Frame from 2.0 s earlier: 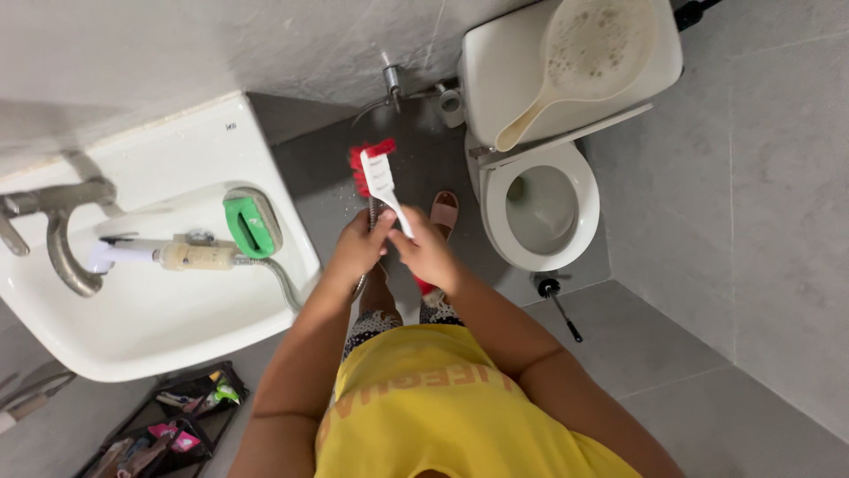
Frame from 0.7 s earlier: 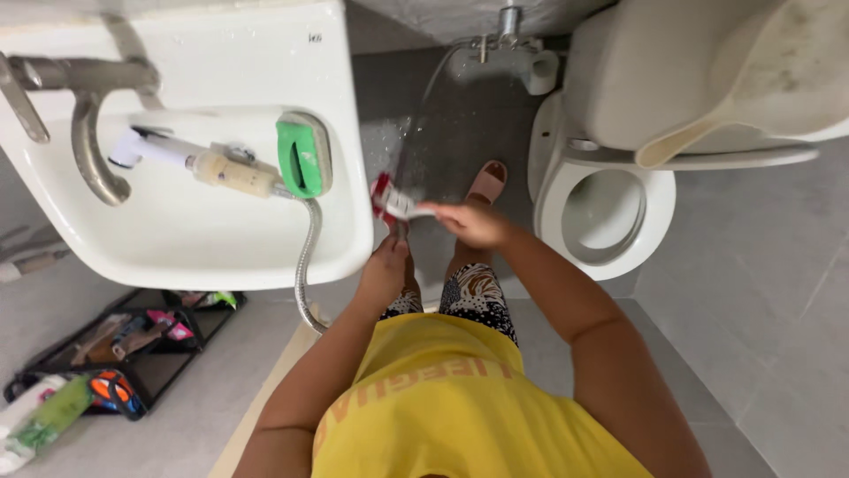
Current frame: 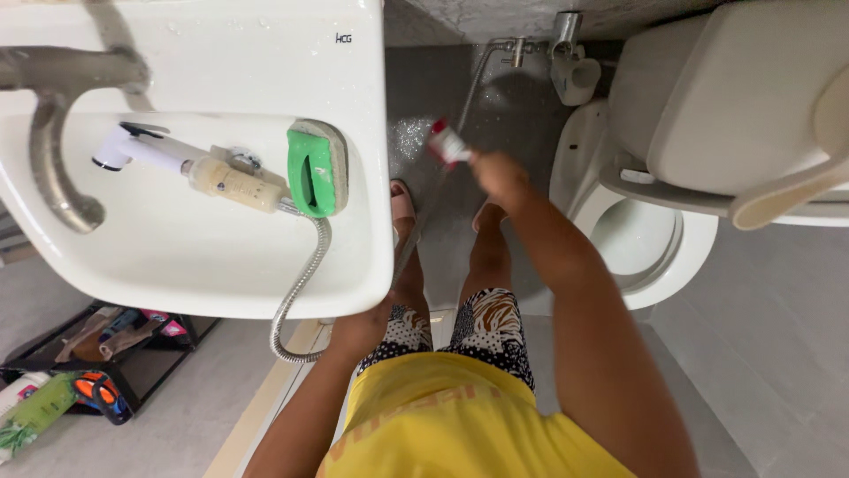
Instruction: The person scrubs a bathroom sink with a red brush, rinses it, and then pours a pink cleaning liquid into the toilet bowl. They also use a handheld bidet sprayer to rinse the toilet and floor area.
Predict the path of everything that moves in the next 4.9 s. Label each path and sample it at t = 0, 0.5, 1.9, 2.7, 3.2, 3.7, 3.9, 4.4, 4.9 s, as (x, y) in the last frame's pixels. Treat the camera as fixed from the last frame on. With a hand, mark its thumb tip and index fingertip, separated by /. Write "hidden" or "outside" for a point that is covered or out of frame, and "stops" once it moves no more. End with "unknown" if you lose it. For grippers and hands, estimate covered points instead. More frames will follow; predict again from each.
red and white scrub brush: (467, 155) (466, 118) (448, 297) (530, 242) (563, 91) (572, 120) (568, 63) (562, 96) (564, 115)
metal bidet sprayer hose: (405, 252) (402, 202) outside hidden hidden hidden hidden hidden hidden
left hand: (390, 293)/(388, 286) (371, 285)/(372, 271) (417, 290)/(423, 290) (465, 241)/(468, 218) (478, 227)/(470, 200) (473, 222)/(465, 191) (473, 222)/(465, 193) (474, 227)/(469, 196) (474, 218)/(466, 191)
right hand: (474, 156)/(474, 170) (474, 86)/(475, 83) (457, 314)/(450, 290) (531, 263)/(527, 236) (578, 144)/(576, 91) (568, 155)/(574, 103) (570, 131)/(577, 75) (553, 123)/(562, 86) (556, 127)/(564, 95)

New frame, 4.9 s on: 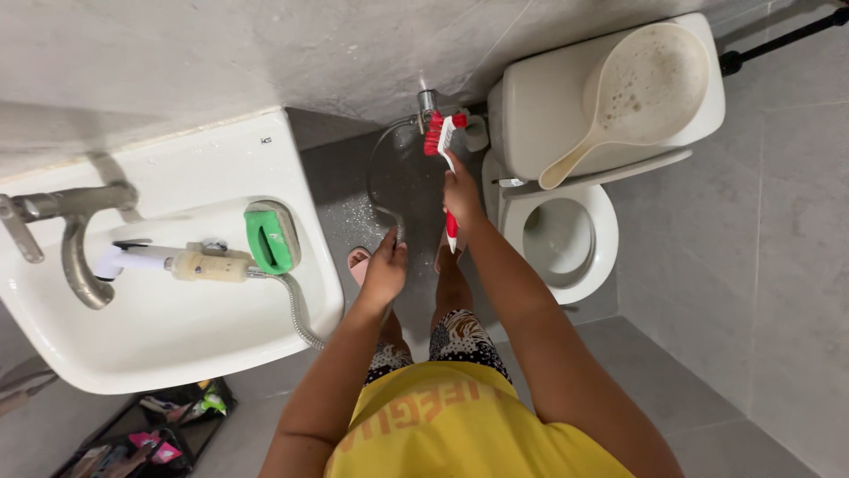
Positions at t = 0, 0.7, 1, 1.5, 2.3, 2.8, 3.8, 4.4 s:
red and white scrub brush: (448, 159) (433, 149) (433, 149) (472, 211) (491, 246) (702, 150) (506, 154) (432, 140)
metal bidet sprayer hose: (399, 234) (402, 235) (398, 236) (384, 198) (380, 247) stops
left hand: (403, 246)/(394, 229) (408, 247)/(399, 230) (405, 245)/(397, 226) (425, 202)/(400, 190) (432, 106)/(421, 112) (407, 140)/(401, 149) (418, 207)/(424, 212) (422, 232)/(425, 235)
right hand: (446, 169)/(444, 146) (432, 144)/(432, 140) (431, 142)/(432, 138) (471, 212)/(467, 209) (494, 255)/(486, 237) (674, 200)/(695, 158) (524, 201)/(526, 186) (447, 163)/(459, 153)

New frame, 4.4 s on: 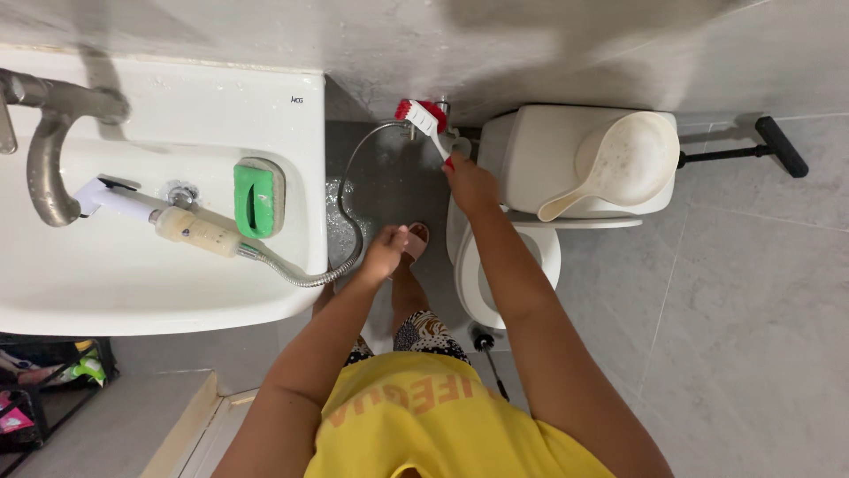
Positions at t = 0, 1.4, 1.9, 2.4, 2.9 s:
red and white scrub brush: (439, 146) (689, 219) (613, 193) (618, 161) (568, 198)
cream plastic water dipper: (629, 163) (630, 155) (546, 156) (527, 164) (510, 162)
left hand: (403, 230)/(403, 233) (564, 202)/(546, 194) (484, 224)/(476, 214) (461, 243)/(453, 241) (453, 245)/(446, 243)
right hand: (449, 171)/(459, 165) (679, 246)/(664, 236) (649, 214)/(644, 220) (598, 195)/(600, 198) (601, 223)/(603, 229)

